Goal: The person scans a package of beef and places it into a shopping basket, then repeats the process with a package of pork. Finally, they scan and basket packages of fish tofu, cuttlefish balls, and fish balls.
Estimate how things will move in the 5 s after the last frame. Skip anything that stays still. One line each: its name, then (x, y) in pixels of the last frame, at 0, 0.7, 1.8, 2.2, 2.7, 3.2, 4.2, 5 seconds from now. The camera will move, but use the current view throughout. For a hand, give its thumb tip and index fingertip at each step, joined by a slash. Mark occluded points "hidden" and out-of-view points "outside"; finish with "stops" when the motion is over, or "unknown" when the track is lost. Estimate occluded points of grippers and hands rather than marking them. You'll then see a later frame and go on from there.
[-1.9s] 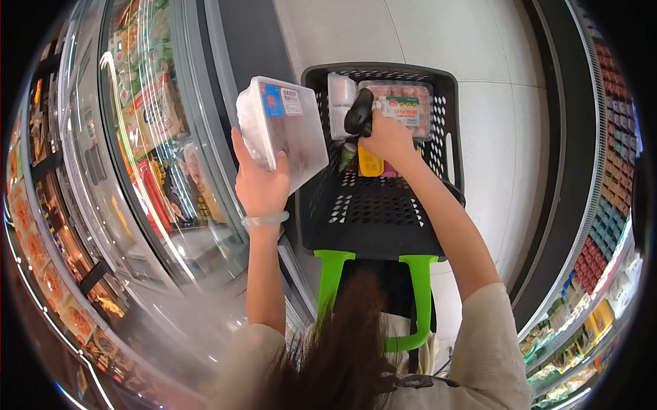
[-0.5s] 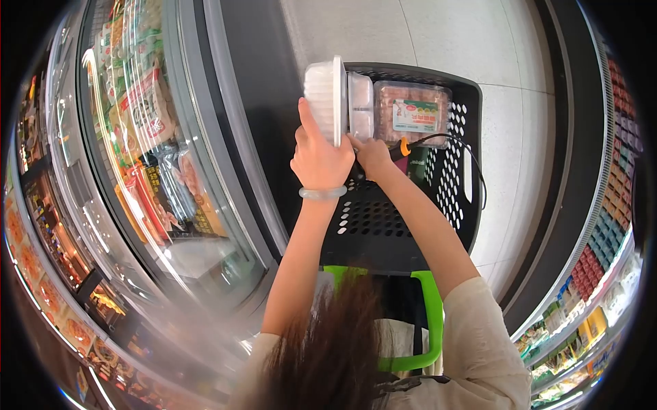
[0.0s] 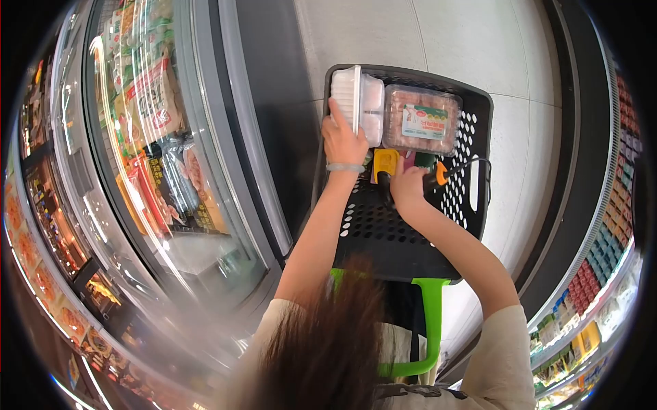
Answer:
white plastic meat box with blue label: (346, 100) (348, 105) (345, 108) (345, 111) (347, 109) (346, 106) (364, 89) (364, 89)
black and orange barcode scanner: (403, 184) (424, 218) (430, 221) (428, 218) (431, 227) (434, 262) (374, 386) (378, 366)
black shopping basket with green handle: (406, 179) (406, 179) (406, 179) (406, 179) (406, 179) (406, 179) (376, 262) (369, 312)
left hand: (356, 129)/(330, 100) (357, 128)/(355, 108) (345, 118)/(351, 129) (345, 121)/(348, 139) (342, 124)/(346, 137) (342, 118)/(351, 129) (341, 375)/(340, 346) (340, 347)/(342, 338)
right hand: (400, 183)/(400, 171) (427, 222)/(423, 209) (434, 236)/(429, 217) (430, 231)/(427, 212) (434, 245)/(429, 223) (439, 278)/(437, 257) (381, 408)/(391, 385) (382, 380)/(389, 360)

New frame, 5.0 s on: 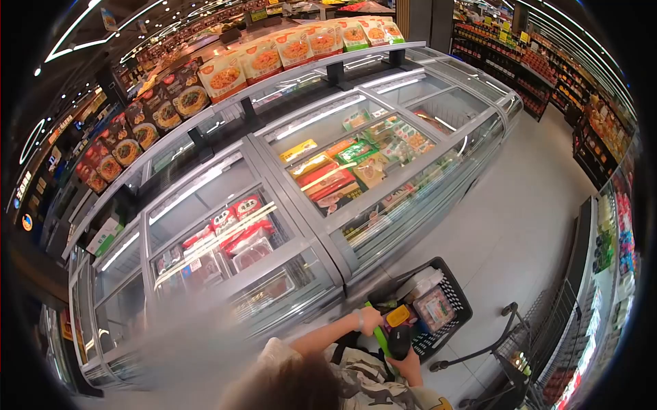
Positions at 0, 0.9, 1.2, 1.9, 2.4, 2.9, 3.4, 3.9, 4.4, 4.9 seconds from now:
black and orange barcode scanner: (399, 343) (415, 340) (421, 346) (425, 354) (425, 354) (421, 353) (422, 352) (422, 356) (421, 366) (425, 377)
black shopping basket with green handle: (421, 311) (427, 311) (426, 311) (429, 317) (431, 316) (431, 318) (430, 321) (428, 328) (426, 342) (429, 352)
left hand: (368, 330)/(375, 326) (395, 332)/(398, 330) (399, 338)/(401, 335) (401, 346)/(402, 342) (405, 341)/(406, 338) (403, 341)/(405, 337) (403, 339)/(407, 336) (401, 346)/(405, 341) (399, 357)/(401, 353) (402, 376)/(403, 373)
right hand: (387, 360)/(403, 346) (403, 348)/(414, 343) (412, 351)/(419, 346) (418, 358)/(422, 352) (419, 359)/(421, 354) (416, 359)/(418, 353) (417, 357)/(419, 350) (417, 363)/(418, 357) (416, 373)/(416, 367) (423, 385)/(423, 379)

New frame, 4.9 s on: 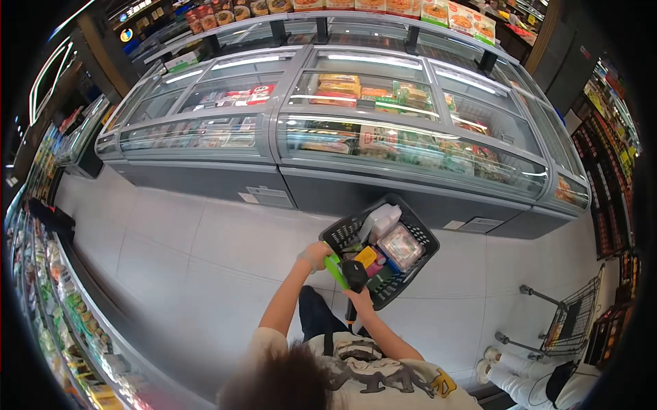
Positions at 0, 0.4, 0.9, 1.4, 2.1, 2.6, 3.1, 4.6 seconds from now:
black and orange barcode scanner: (354, 281) (380, 305) (410, 271) (381, 242) (334, 198) (421, 130) (411, 76) (383, 65)
black shopping basket with green handle: (380, 251) (369, 271) (358, 279) (338, 269) (310, 219) (308, 192) (323, 155) hidden
sliding glass freezer lid: (362, 96) (362, 96) (362, 96) (362, 96) (362, 96) (362, 96) (362, 96) (362, 77)
left hand: (324, 261)/(328, 258) (342, 314)/(341, 309) (400, 312)/(394, 304) (383, 282)/(376, 277) (352, 233)/(342, 230) (350, 226)/(343, 227) (351, 166)/(341, 174) (367, 72)/(360, 73)
right hand: (345, 292)/(349, 285) (376, 315)/(375, 309) (407, 278)/(404, 273) (380, 249)/(382, 250) (339, 207)/(335, 200) (423, 139)/(423, 131) (408, 86)/(414, 74) (376, 71)/(386, 68)

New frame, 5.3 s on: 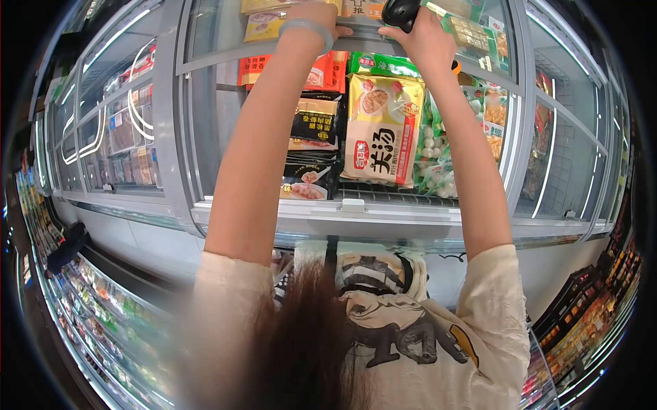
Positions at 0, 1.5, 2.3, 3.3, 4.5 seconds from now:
black and orange barcode scanner: (407, 14) (467, 44) (550, 199) (548, 187) (491, 193)
sliding glass freezer lid: (349, 18) (440, 27) (477, 65) stops
green fish tofu packet: (464, 37) (464, 37) (464, 37) (467, 42) (445, 203)
left hand: (350, 32)/(324, 20) (347, 44)/(331, 37) (411, 157)/(412, 154) (444, 69)/(444, 68) (395, 287)/(397, 284)
right hand: (384, 28)/(417, 15) (449, 49)/(451, 43) (559, 211)/(546, 188) (560, 203)/(543, 182) (483, 205)/(477, 177)

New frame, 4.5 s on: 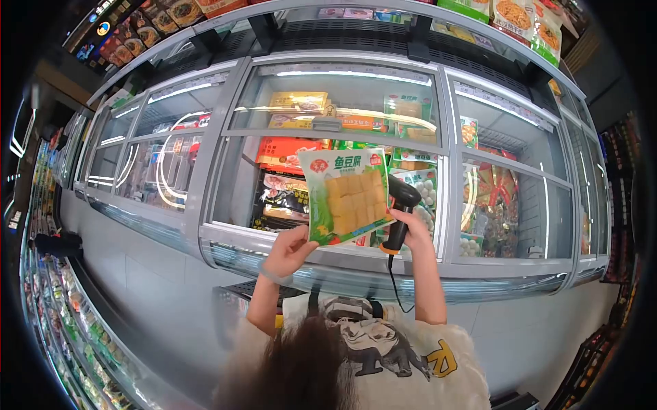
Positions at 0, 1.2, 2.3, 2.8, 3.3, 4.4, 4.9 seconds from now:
black and orange barcode scanner: (401, 207) (407, 203) (366, 237) (368, 230) (443, 228) (484, 263) (475, 299)
green fish tofu packet: (348, 195) (344, 202) (361, 179) (371, 181) (351, 197) (401, 275) (411, 317)
left hand: (315, 242)/(316, 242) (357, 227)/(331, 199) (374, 213)/(381, 192) (371, 209)/(379, 194) (344, 205)/(347, 192) (351, 274)/(360, 259) (375, 321)/(384, 294)
right hand: (392, 212)/(390, 200) (378, 224)/(383, 213) (345, 265)/(346, 262) (345, 258)/(348, 250) (428, 234)/(436, 217) (460, 276)/(475, 250) (457, 311)/(453, 294)

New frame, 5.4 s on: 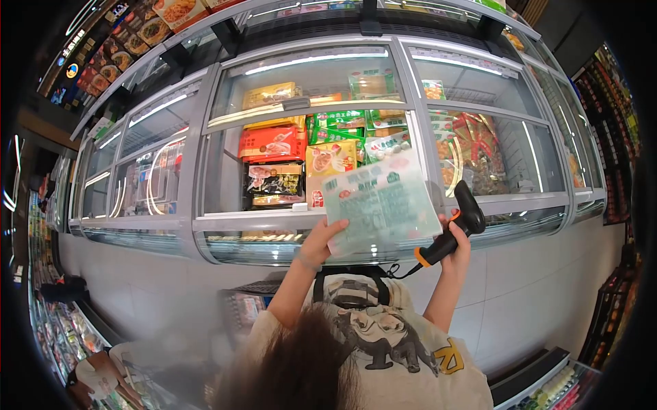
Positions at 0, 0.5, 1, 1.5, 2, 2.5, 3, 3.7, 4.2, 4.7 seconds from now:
black and orange barcode scanner: (459, 223) (468, 220) (462, 197) (454, 190) (446, 177) (445, 176) (443, 177) (461, 171) (455, 160) (410, 180)
green fish tofu packet: (380, 207) (328, 89) (339, 85) stops
packet of white cuttlefish balls: hidden hidden hidden (377, 187) (377, 189) (382, 171) (348, 162) (376, 147) (392, 155) (371, 148)
left hand: (346, 222)/(352, 212) (325, 90)/(321, 90) (319, 105)/(330, 119) (387, 199)/(388, 196) (374, 192)/(361, 195) (387, 172)/(377, 182) (345, 169)/(340, 167) (360, 178)/(356, 154) (365, 171)/(345, 154) (380, 185)/(358, 149)
right hand: (451, 224)/(455, 211) (465, 215)/(469, 205) (459, 194)/(462, 189) (452, 188)/(454, 185) (443, 175)/(445, 174) (442, 175)/(443, 174) (439, 178)/(440, 172) (438, 178)/(454, 163) (439, 158)/(450, 145) (359, 213)/(373, 179)

